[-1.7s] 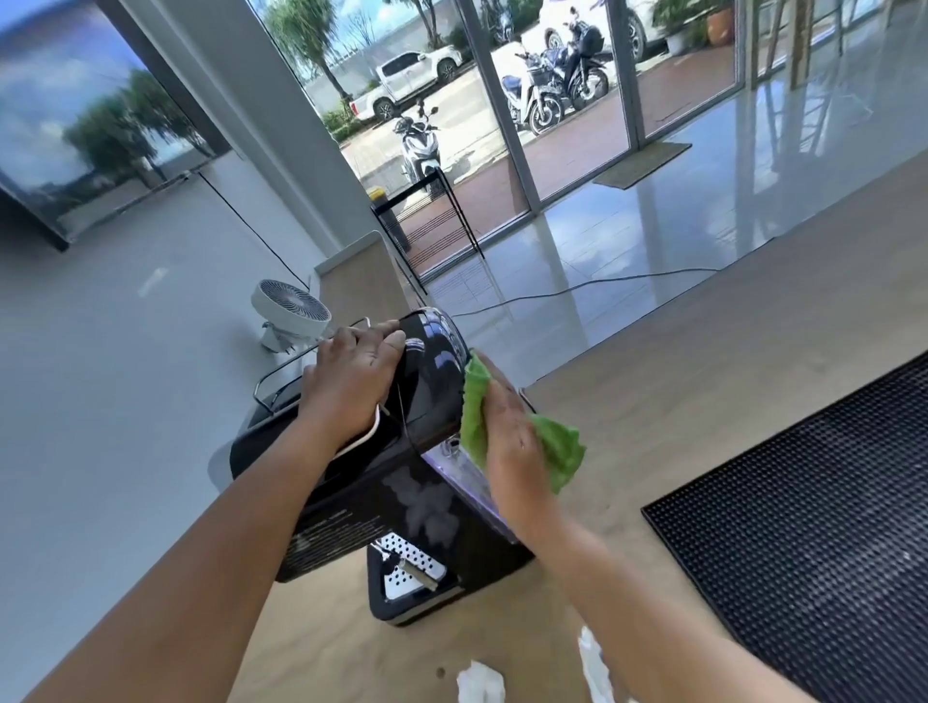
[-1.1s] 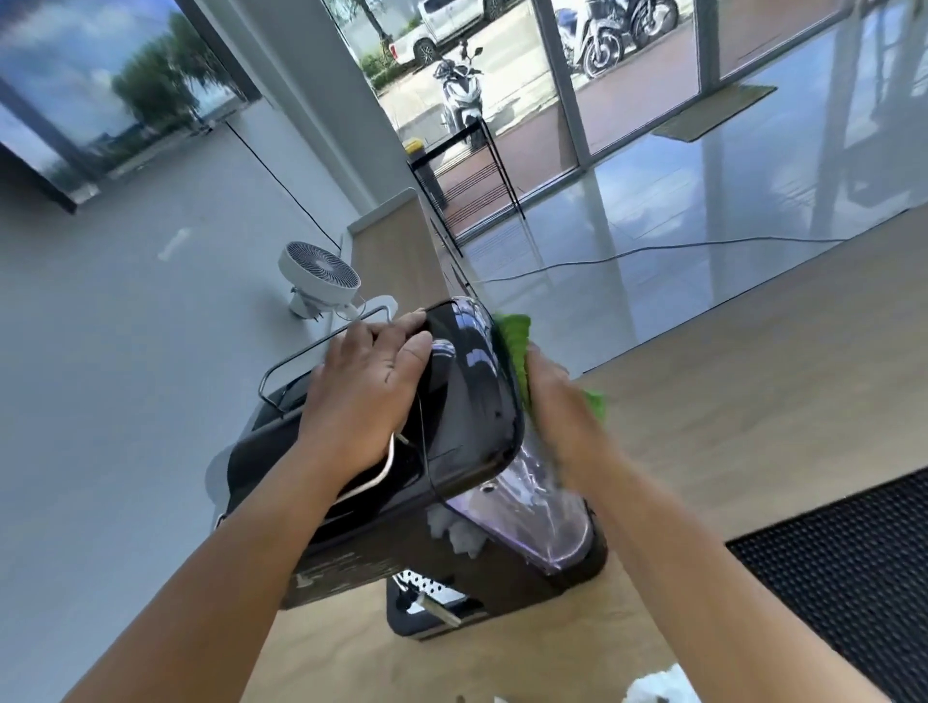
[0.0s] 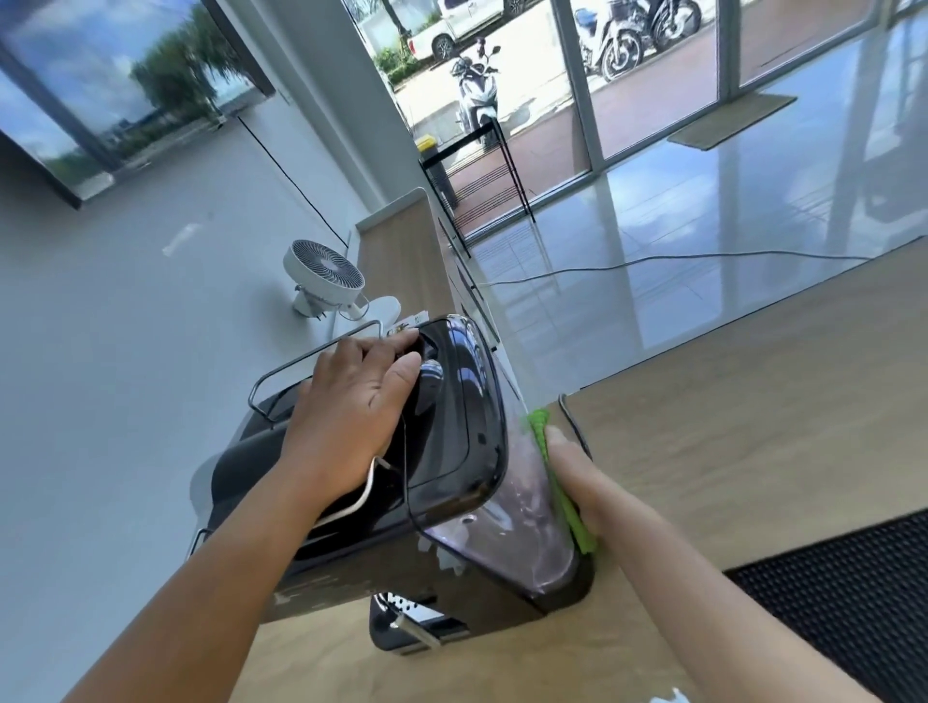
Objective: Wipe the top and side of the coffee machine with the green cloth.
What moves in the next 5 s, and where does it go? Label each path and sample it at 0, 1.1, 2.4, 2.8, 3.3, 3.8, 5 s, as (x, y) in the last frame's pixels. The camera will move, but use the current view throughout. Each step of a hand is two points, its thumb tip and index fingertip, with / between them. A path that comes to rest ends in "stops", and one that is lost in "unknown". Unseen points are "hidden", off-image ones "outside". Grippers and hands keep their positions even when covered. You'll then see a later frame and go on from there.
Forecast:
green cloth: (560, 486) (552, 491) (501, 579) (496, 596) (502, 556) (456, 608) (514, 546)
left hand: (407, 354)/(420, 325) (407, 346)/(416, 322) (407, 347)/(411, 328) (363, 422)/(369, 380) (347, 421)/(345, 367) stops
right hand: (540, 423)/(516, 455) (539, 407)/(513, 435) (517, 560)/(566, 496) (454, 601)/(543, 554) (484, 588)/(416, 573) (455, 653)/(394, 664) (507, 576)/(436, 561)

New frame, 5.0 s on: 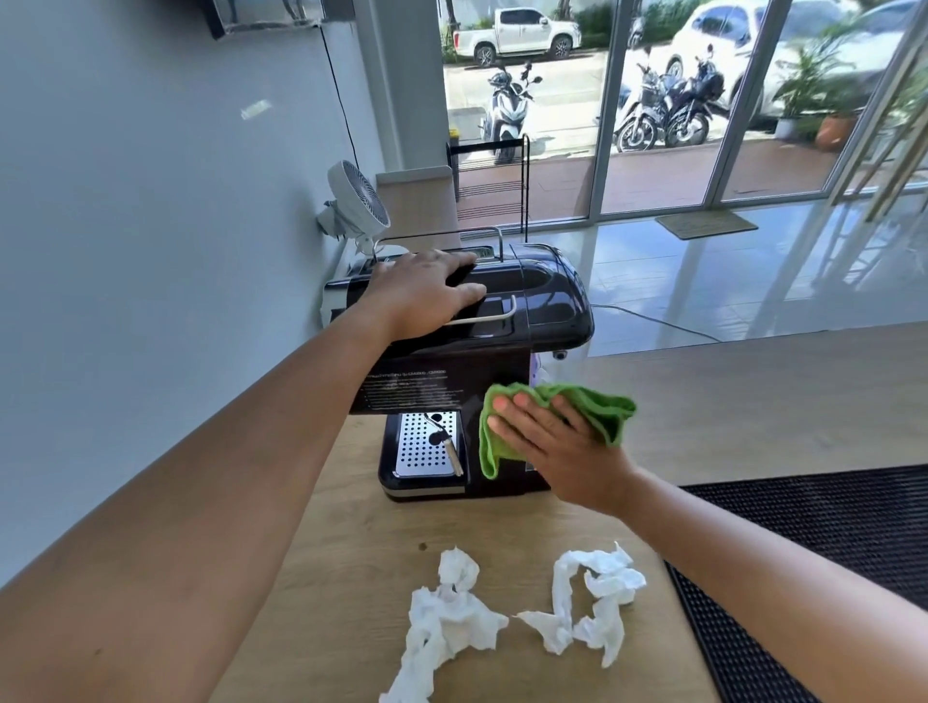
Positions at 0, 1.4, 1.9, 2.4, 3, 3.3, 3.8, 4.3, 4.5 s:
green cloth: (554, 413) (566, 481) (616, 454) (570, 466) (480, 404) (535, 352) (554, 274) (550, 290) (552, 292)
left hand: (483, 282)/(474, 248) (483, 282)/(477, 253) (482, 284)/(474, 254) (461, 224)/(465, 212) (467, 235)/(467, 238) (427, 240)/(422, 246) (374, 253)/(383, 256) (376, 258)/(382, 262) (377, 258)/(388, 261)
right hand: (537, 437)/(495, 409) (561, 496)/(536, 500) (646, 478)/(602, 447) (566, 399)/(528, 362) (477, 353)/(461, 348) (536, 298)/(531, 303) (524, 219)/(524, 229) (529, 244)/(529, 247) (526, 244)/(526, 248)

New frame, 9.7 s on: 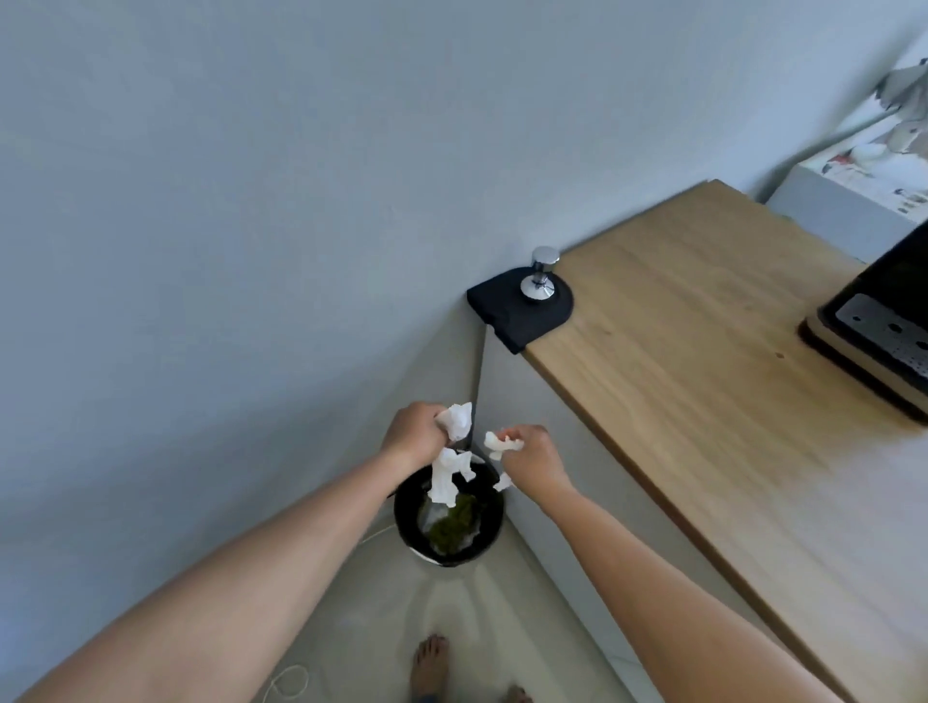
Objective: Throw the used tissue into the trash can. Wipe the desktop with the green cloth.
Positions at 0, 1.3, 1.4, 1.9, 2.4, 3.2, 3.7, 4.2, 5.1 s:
green cloth: outside outside outside outside outside outside (839, 525) (882, 511) (779, 418)
left hand: (442, 433)/(442, 442) (435, 467)/(446, 464) (438, 456)/(451, 455) (556, 391)/(565, 394) outside outside (876, 444)/(871, 416) (667, 314)/(658, 282) (659, 295)/(662, 268)
right hand: (516, 456)/(498, 446) (482, 486)/(474, 474) (484, 478)/(474, 465) (585, 426)/(568, 414) outside outside outside (871, 445)/(918, 443) (748, 360)/(783, 346)

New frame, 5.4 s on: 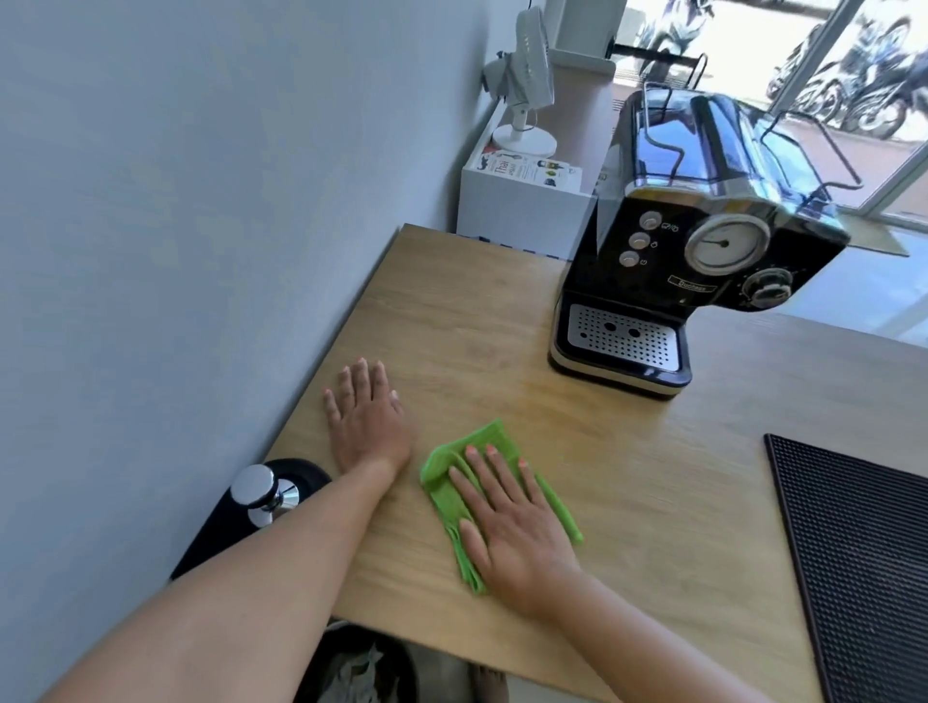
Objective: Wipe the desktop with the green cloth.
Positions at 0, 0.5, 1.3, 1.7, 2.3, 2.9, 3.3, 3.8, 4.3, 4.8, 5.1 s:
green cloth: (490, 496) (458, 435) (503, 366) (405, 316) (430, 344) (449, 454) (656, 521) (632, 605) (626, 598) (628, 466) (694, 487)
left hand: (391, 393)/(373, 360) (386, 379)/(366, 348) (373, 362)/(350, 333) (372, 363)/(349, 340) (371, 365)/(348, 337) (377, 398)/(358, 368) (435, 436)/(421, 398) (541, 443)/(526, 405) (576, 450)/(559, 411) stops
right hand: (459, 517)/(457, 465) (431, 443)/(429, 400) (479, 351)/(486, 319) (382, 313)/(384, 286) (400, 346)/(403, 316) (412, 464)/(426, 417) (622, 533)/(631, 483) (619, 643)/(619, 572) (619, 634)/(622, 563) (622, 472)/(637, 431) (686, 487)/(700, 447)

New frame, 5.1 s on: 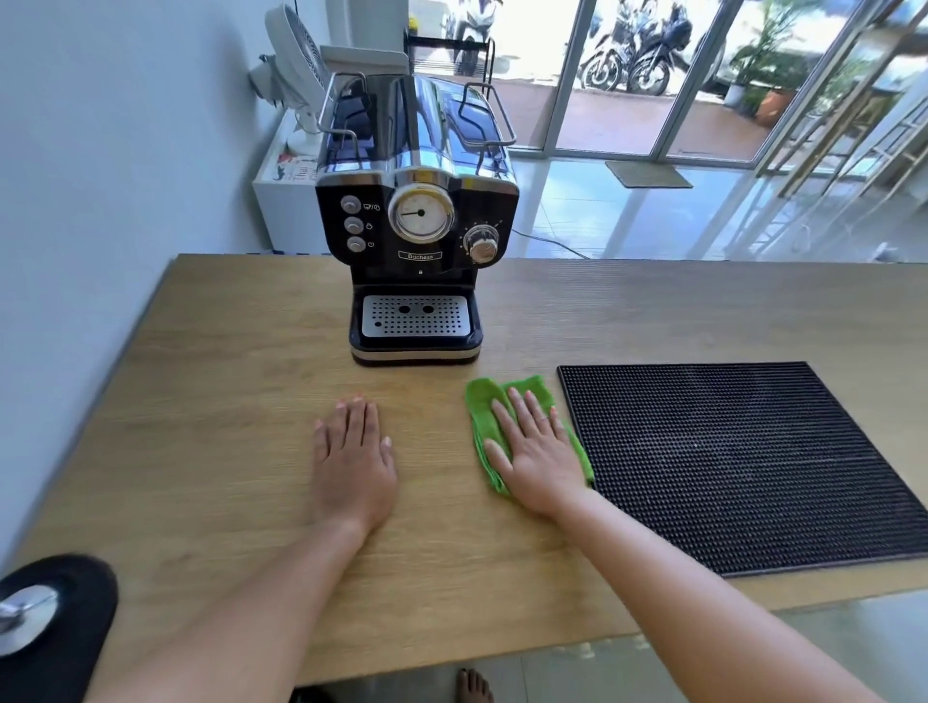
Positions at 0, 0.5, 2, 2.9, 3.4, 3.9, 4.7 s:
green cloth: (522, 432) (508, 474) (453, 430) (404, 531) (306, 514) (254, 458) (230, 390)
left hand: (384, 437)/(366, 400) (319, 441)/(299, 408) (257, 461)/(233, 431) (234, 455)/(213, 423) (161, 457)/(116, 440) (158, 451)/(114, 431) (157, 450)/(116, 429)
right hand: (487, 438)/(499, 397) (483, 497)/(472, 443) (412, 436)/(430, 395) (400, 570)/(366, 521) (277, 554)/(259, 500) (222, 488)/(212, 443) (210, 411)/(189, 379)

